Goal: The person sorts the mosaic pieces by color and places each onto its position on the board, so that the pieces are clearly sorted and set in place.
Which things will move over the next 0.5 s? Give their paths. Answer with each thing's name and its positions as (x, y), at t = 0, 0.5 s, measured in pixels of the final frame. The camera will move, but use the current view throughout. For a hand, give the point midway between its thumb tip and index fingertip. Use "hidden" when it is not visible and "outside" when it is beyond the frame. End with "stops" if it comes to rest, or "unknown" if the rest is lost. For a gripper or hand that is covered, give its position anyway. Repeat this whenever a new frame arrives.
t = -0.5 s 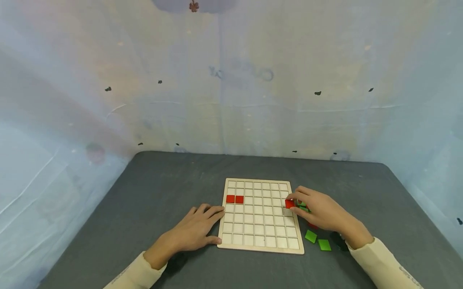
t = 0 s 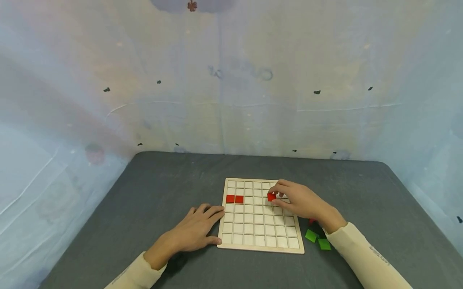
red square tile: (271, 197) (258, 194)
right hand: (268, 200) (255, 197)

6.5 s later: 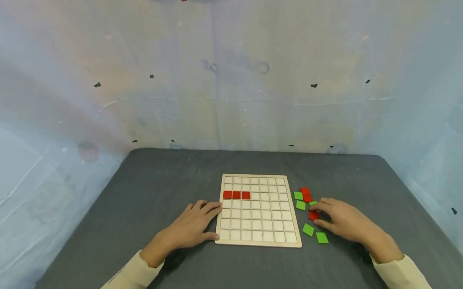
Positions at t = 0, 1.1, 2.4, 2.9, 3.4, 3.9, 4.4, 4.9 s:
right hand: (310, 220) (312, 219) (309, 216) (309, 218) (311, 217) (311, 217) (306, 215) (302, 213)

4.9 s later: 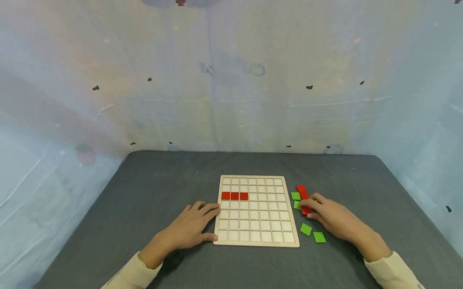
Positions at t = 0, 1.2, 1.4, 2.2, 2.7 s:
red square tile: (306, 210) (290, 204) (289, 204) (281, 199) (277, 197)
right hand: (300, 213) (286, 207) (284, 208) (275, 203) (272, 200)

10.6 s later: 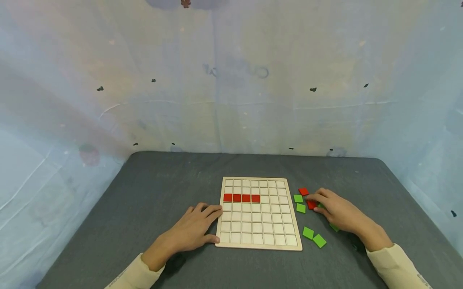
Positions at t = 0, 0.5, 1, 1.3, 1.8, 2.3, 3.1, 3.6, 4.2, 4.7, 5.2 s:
red square tile: (313, 205) (312, 202) (311, 202) (311, 201) (310, 202) (308, 202) (297, 202) (291, 200) (285, 200) (278, 200) (274, 198)
right hand: (307, 206) (307, 205) (306, 204) (306, 204) (306, 205) (302, 205) (291, 204) (286, 203) (280, 203) (274, 202) (269, 201)

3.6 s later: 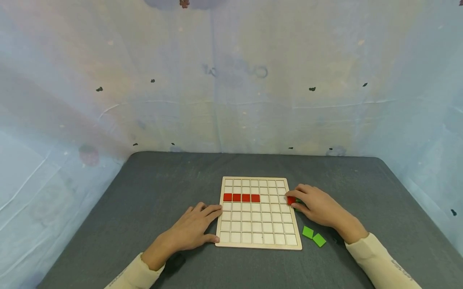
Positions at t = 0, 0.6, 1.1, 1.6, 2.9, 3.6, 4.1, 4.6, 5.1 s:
red square tile: (291, 200) (285, 200) (278, 199) (274, 198) (264, 198) stops
right hand: (286, 203) (280, 202) (273, 202) (268, 201) (259, 201) (260, 201) (260, 201) (260, 201) (272, 197)

